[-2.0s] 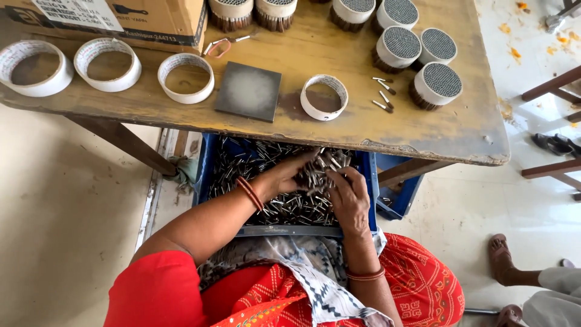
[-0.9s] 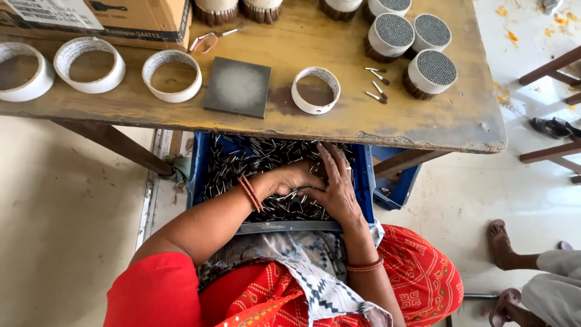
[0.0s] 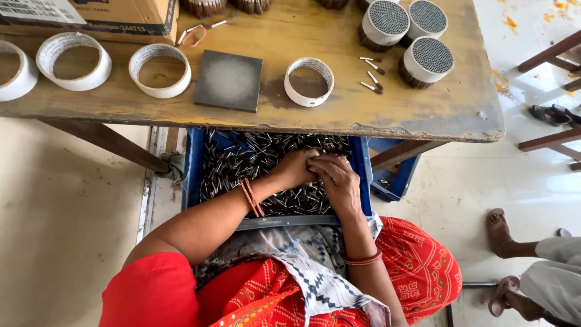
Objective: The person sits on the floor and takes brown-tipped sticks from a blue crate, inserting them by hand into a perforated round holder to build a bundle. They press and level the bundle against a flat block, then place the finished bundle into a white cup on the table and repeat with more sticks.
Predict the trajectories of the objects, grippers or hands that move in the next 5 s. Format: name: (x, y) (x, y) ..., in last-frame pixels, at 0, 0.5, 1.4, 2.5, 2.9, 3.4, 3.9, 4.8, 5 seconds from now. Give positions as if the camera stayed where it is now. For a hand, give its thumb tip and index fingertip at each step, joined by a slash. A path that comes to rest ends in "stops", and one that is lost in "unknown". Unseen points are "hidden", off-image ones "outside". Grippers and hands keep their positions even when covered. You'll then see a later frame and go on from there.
left hand: (319, 178)/(318, 163) (321, 163)/(316, 154) (307, 169)/(311, 161) (309, 144)/(313, 150) (319, 157)/(320, 158) (316, 154)/(318, 157) (313, 169)/(318, 160) (318, 177)/(326, 159) (314, 172)/(313, 159)
right hand: (315, 170)/(315, 157) (318, 165)/(319, 157) (306, 179)/(318, 145) (303, 185)/(294, 175) (310, 176)/(310, 168) (322, 170)/(320, 160) (304, 177)/(309, 155) (298, 183)/(318, 145) (309, 174)/(316, 153)

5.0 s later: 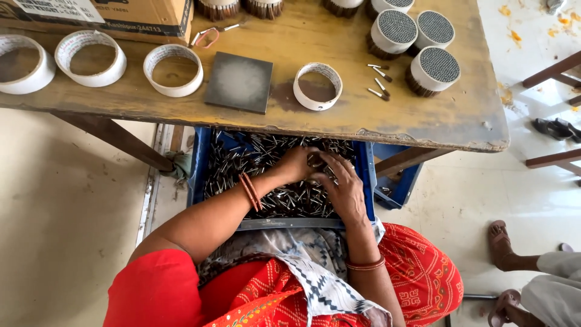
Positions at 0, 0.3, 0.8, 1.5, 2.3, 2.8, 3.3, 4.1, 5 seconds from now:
left hand: (320, 172)/(319, 160) (326, 168)/(326, 163) (325, 164)/(330, 156) (328, 156)/(332, 157) (322, 174)/(322, 165) (326, 183)/(330, 172) (327, 163)/(326, 157) (325, 161)/(325, 152) (325, 172)/(327, 163)
right hand: (316, 174)/(324, 153) (331, 167)/(329, 159) (308, 176)/(318, 145) (311, 179)/(316, 167) (324, 169)/(323, 162) (327, 166)/(326, 159) (332, 164)/(333, 158) (329, 166)/(330, 156) (322, 170)/(321, 159)

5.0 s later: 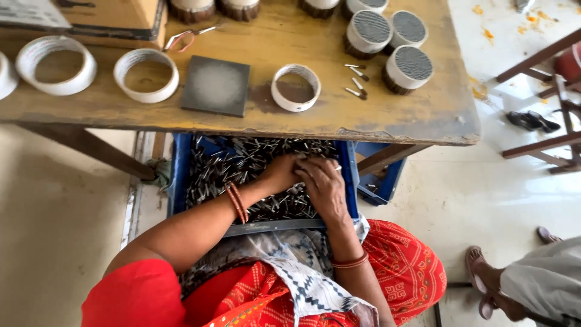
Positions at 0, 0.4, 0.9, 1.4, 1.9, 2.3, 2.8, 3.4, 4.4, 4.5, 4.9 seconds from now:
bundle of brown-tipped sticks: (300, 165) (296, 154) (296, 172) (289, 161) (293, 168) (295, 164) (299, 170) (300, 170) (294, 171) stops
left hand: (307, 174)/(308, 164) (300, 157)/(302, 151) (306, 183)/(313, 171) (296, 148)/(300, 151) (302, 164)/(305, 158) (300, 154)/(307, 152) (307, 163)/(311, 162) (307, 186)/(311, 172) (302, 178)/(303, 173) (301, 180)/(302, 171) (304, 174)/(307, 168)
right hand: (301, 173)/(300, 161) (316, 164)/(319, 158) (290, 187)/(290, 153) (289, 184)/(283, 172) (286, 189)/(296, 156) (291, 184)/(289, 166) (318, 164)/(318, 162) (287, 193)/(304, 151) (285, 190)/(289, 162) (287, 187)/(290, 168) (300, 177)/(297, 169)

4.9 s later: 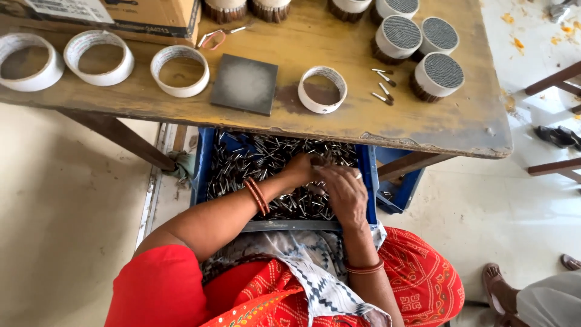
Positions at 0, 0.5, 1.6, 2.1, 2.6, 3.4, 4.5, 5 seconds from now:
left hand: (326, 174)/(329, 169) (329, 176)/(327, 157) (334, 164)/(334, 157) (332, 188)/(334, 181) (329, 181)/(329, 177) (315, 169)/(317, 157) (331, 157)/(334, 151) (327, 179)/(329, 154)
right hand: (325, 176)/(323, 169) (332, 169)/(338, 158) (351, 159)/(354, 152) (372, 179)/(422, 137) outside (318, 171)/(325, 139) (337, 159)/(337, 151) (331, 160)/(331, 155)

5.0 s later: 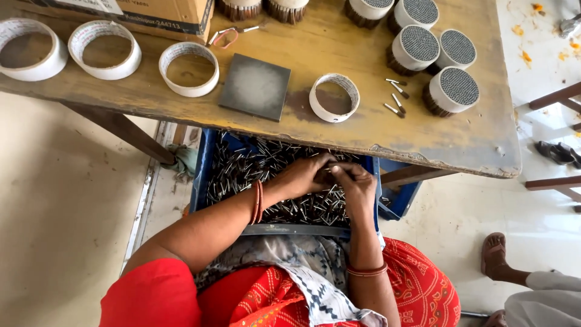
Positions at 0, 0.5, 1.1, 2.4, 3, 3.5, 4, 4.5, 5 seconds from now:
bundle of brown-tipped sticks: (328, 173) (317, 163) (316, 163) (312, 166) (316, 163) (320, 174) (321, 169) (312, 184) (315, 180)
left hand: (328, 188)/(332, 162) (330, 167)/(330, 157) (327, 162)/(329, 154) (322, 158)/(328, 157) (324, 154)/(326, 151) (326, 162)/(330, 162) (325, 183)/(330, 167) (321, 187)/(326, 182) (327, 176)/(333, 172)
right hand: (334, 170)/(334, 164) (343, 167)/(345, 159) (327, 176)/(331, 171) (324, 183)/(321, 164) (333, 178)/(323, 168) (342, 175)/(342, 170) (343, 169)/(342, 163) (299, 196)/(319, 154) (303, 192)/(316, 155)

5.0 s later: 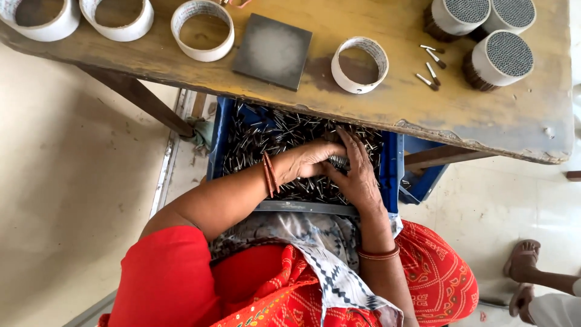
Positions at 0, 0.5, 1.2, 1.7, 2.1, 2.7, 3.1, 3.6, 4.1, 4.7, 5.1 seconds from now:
bundle of brown-tipped sticks: (337, 156) (335, 162) (344, 149) (342, 155) (344, 148) (399, 80) (360, 32) (360, 42) stops
handful of brown-tipped sticks: hidden hidden hidden hidden hidden hidden hidden hidden hidden (326, 151) (328, 135)
left hand: (350, 152)/(356, 148) (347, 165)/(354, 159) (355, 155)/(362, 145) (344, 167)/(346, 153) (339, 163)/(348, 129) (344, 196)/(355, 169) (339, 193)/(342, 186) (309, 149)/(314, 148) (327, 119)/(313, 101) (316, 164)/(314, 144) (334, 148)/(336, 145)
right hand: (324, 167)/(341, 128) (324, 168)/(338, 131) (368, 149)/(364, 146) (326, 174)/(333, 132) (331, 160)/(357, 131) (395, 52)/(400, 57) (338, 29)/(355, 2) (363, 108)/(362, 101) (316, 162)/(340, 122) (322, 174)/(335, 153) (321, 166)/(333, 143)

